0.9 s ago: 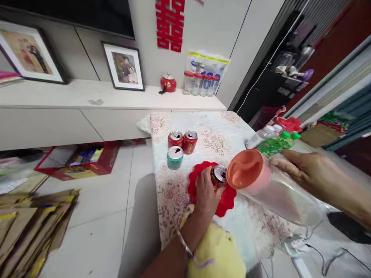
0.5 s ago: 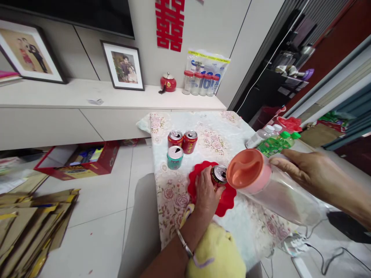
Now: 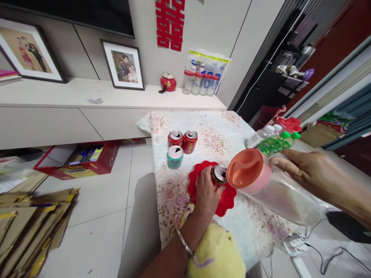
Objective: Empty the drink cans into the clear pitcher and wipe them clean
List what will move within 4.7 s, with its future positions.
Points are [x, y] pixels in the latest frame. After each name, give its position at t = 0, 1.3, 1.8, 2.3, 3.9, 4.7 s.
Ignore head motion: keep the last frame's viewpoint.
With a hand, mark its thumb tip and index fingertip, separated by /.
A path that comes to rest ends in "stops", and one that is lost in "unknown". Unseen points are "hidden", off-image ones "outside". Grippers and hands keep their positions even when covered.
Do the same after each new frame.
clear pitcher with orange lid: [271, 188] hidden hidden [271, 189] hidden [262, 159]

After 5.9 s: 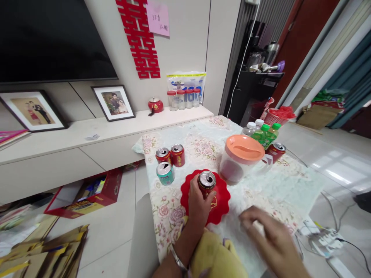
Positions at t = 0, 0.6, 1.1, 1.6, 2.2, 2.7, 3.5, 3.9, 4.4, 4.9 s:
yellow cloth: [217, 258] [205, 255] [266, 268] [235, 250] [230, 250] [227, 255] [226, 254] [228, 249] [230, 247] [229, 250]
left hand: [211, 191]/[200, 175] [211, 190]/[201, 174] [211, 196]/[201, 179] [217, 197]/[203, 180] [215, 196]/[203, 181] [205, 192]/[200, 181] [206, 193]/[200, 182] [209, 193]/[201, 181] [213, 195]/[204, 182] [215, 196]/[201, 181]
right hand: [245, 219]/[242, 222] [216, 262]/[216, 272] [274, 238]/[268, 241] [224, 179]/[224, 182] [216, 186]/[214, 189] [210, 197]/[206, 198] [212, 194]/[208, 197] [216, 183]/[214, 188] [213, 175]/[210, 180] [217, 190]/[213, 187]

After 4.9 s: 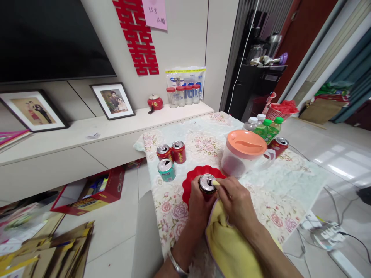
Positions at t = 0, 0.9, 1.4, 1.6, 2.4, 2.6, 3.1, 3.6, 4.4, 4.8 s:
red drink can with dark rim: [208, 187] [206, 184] [208, 187] [207, 187] [208, 187] [207, 187] [208, 187] [207, 190] [199, 202] [194, 201]
yellow cloth: [231, 244] [229, 250] [232, 244] [232, 243] [231, 242] [230, 240] [230, 247] [234, 249] [241, 254] [260, 255]
left hand: [217, 191]/[202, 177] [208, 186]/[202, 178] [217, 191]/[203, 177] [217, 191]/[203, 176] [217, 191]/[204, 177] [216, 191]/[203, 176] [214, 191]/[201, 177] [216, 195]/[203, 175] [214, 213]/[194, 185] [204, 211]/[185, 186]
right hand: [219, 185]/[214, 182] [208, 190]/[207, 198] [219, 181]/[215, 185] [216, 179]/[213, 184] [217, 179]/[213, 181] [215, 173]/[212, 175] [218, 191]/[212, 185] [221, 187]/[213, 181] [213, 199]/[206, 200] [217, 207]/[211, 195]

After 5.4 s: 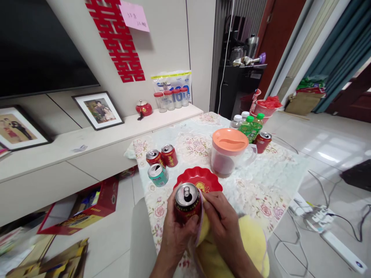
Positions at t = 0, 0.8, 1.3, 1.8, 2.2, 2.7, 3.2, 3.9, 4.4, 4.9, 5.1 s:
red drink can with dark rim: [187, 202] [187, 207] [190, 207] [197, 210] [191, 204] [192, 207] [195, 207] [197, 207] [190, 206] [198, 210] [191, 206]
yellow cloth: [245, 244] [246, 246] [241, 247] [235, 254] [238, 250] [232, 251] stops
left hand: [195, 212]/[181, 188] [200, 216]/[178, 191] [201, 216]/[184, 191] [205, 222]/[185, 190] [198, 214]/[185, 191] [202, 221]/[186, 194] [205, 218]/[188, 190] [198, 221]/[188, 191] [201, 216]/[179, 193] [202, 221]/[192, 193] [193, 216]/[181, 191]
right hand: [206, 203]/[198, 196] [208, 206]/[199, 196] [206, 200]/[198, 202] [213, 199]/[203, 195] [210, 204]/[201, 197] [207, 200]/[200, 203] [215, 204]/[205, 195] [216, 204]/[207, 195] [207, 204]/[202, 211] [212, 199]/[202, 197] [207, 201]/[201, 207]

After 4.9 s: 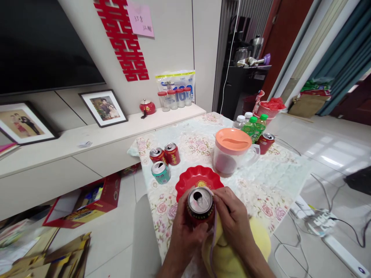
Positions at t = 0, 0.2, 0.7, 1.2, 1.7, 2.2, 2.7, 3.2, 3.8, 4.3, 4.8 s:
red drink can with dark rim: [201, 207] [193, 203] [199, 205] [191, 203] [198, 208] [194, 206] [190, 205] [201, 206] [195, 202] [201, 209] [191, 203]
left hand: [204, 217]/[194, 190] [196, 213]/[184, 188] [203, 216]/[193, 188] [199, 212]/[182, 191] [200, 219]/[191, 193] [205, 216]/[188, 195] [198, 214]/[183, 190] [204, 221]/[194, 190] [202, 213]/[184, 192] [202, 218]/[197, 193] [198, 211]/[183, 192]
right hand: [214, 196]/[205, 195] [209, 199]/[203, 205] [217, 200]/[208, 191] [207, 202]/[202, 208] [212, 198]/[204, 199] [213, 205]/[204, 198] [206, 201]/[202, 208] [220, 201]/[210, 191] [211, 202]/[206, 209] [216, 198]/[206, 196] [208, 203]/[203, 212]

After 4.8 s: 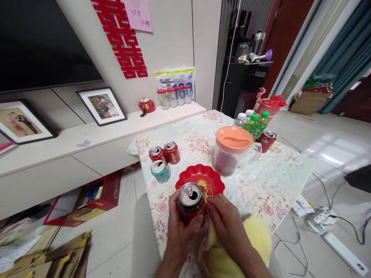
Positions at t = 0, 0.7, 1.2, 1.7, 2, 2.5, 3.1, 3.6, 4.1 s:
red drink can with dark rim: [191, 202] [192, 204] [199, 207] [189, 202] [196, 208] [186, 202] [187, 209] [195, 209] [190, 207]
yellow cloth: [234, 250] [233, 251] [233, 251] [235, 251] [235, 251] [238, 244] [239, 242] [240, 245] [245, 244]
left hand: [198, 211]/[183, 191] [196, 215]/[186, 190] [204, 220]/[193, 189] [197, 210]/[182, 188] [204, 217]/[191, 190] [197, 217]/[173, 189] [201, 216]/[173, 193] [209, 221]/[187, 194] [203, 215]/[181, 193]
right hand: [209, 203]/[204, 211] [208, 200]/[204, 210] [217, 203]/[208, 192] [206, 207]/[201, 210] [214, 205]/[204, 193] [198, 210]/[192, 210] [197, 226]/[198, 212] [210, 199]/[201, 198] [209, 203]/[202, 194]

